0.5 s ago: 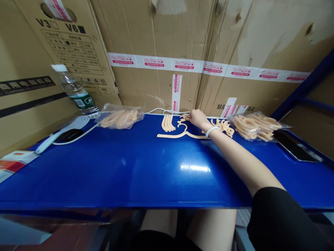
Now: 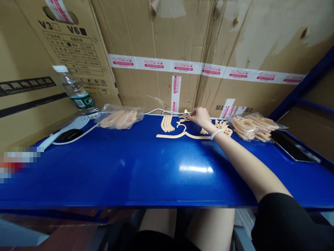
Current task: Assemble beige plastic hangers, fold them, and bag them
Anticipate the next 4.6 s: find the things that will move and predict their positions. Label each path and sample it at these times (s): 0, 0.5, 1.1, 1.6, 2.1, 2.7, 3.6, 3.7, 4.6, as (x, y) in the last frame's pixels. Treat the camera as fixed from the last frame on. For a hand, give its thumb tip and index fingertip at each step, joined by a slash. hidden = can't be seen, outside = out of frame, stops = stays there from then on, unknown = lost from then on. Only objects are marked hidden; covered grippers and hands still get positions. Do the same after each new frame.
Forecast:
beige plastic hanger hook: (187, 114) (199, 122) (191, 136) (192, 136) (193, 130) (195, 132) (189, 139) stops
beige curved hanger arm: (162, 124) (162, 124) (162, 124) (157, 122) (177, 135) (172, 135) (162, 149) (162, 149) (166, 142)
right hand: (190, 117)/(190, 116) (200, 128)/(200, 128) (197, 130)/(199, 133) (199, 131)/(201, 132) (199, 131)/(201, 131) (188, 145)/(193, 134) (184, 150)/(184, 149) stops

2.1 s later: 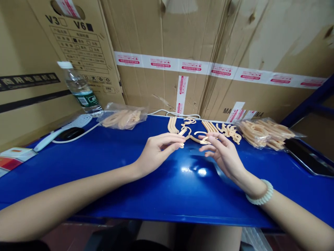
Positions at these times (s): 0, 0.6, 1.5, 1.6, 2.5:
beige plastic hanger hook: (201, 135) (202, 138) (196, 145) stops
beige curved hanger arm: (183, 140) (177, 140) (166, 154) (166, 155) (170, 147)
left hand: (182, 144)/(186, 144) (186, 156)/(180, 136) (186, 162)/(180, 163) (186, 163)/(180, 163) (190, 161)/(181, 151)
right hand: (208, 137)/(208, 136) (194, 152)/(200, 139) (190, 157)/(190, 155) (190, 157)/(191, 155) (187, 157)/(192, 156)

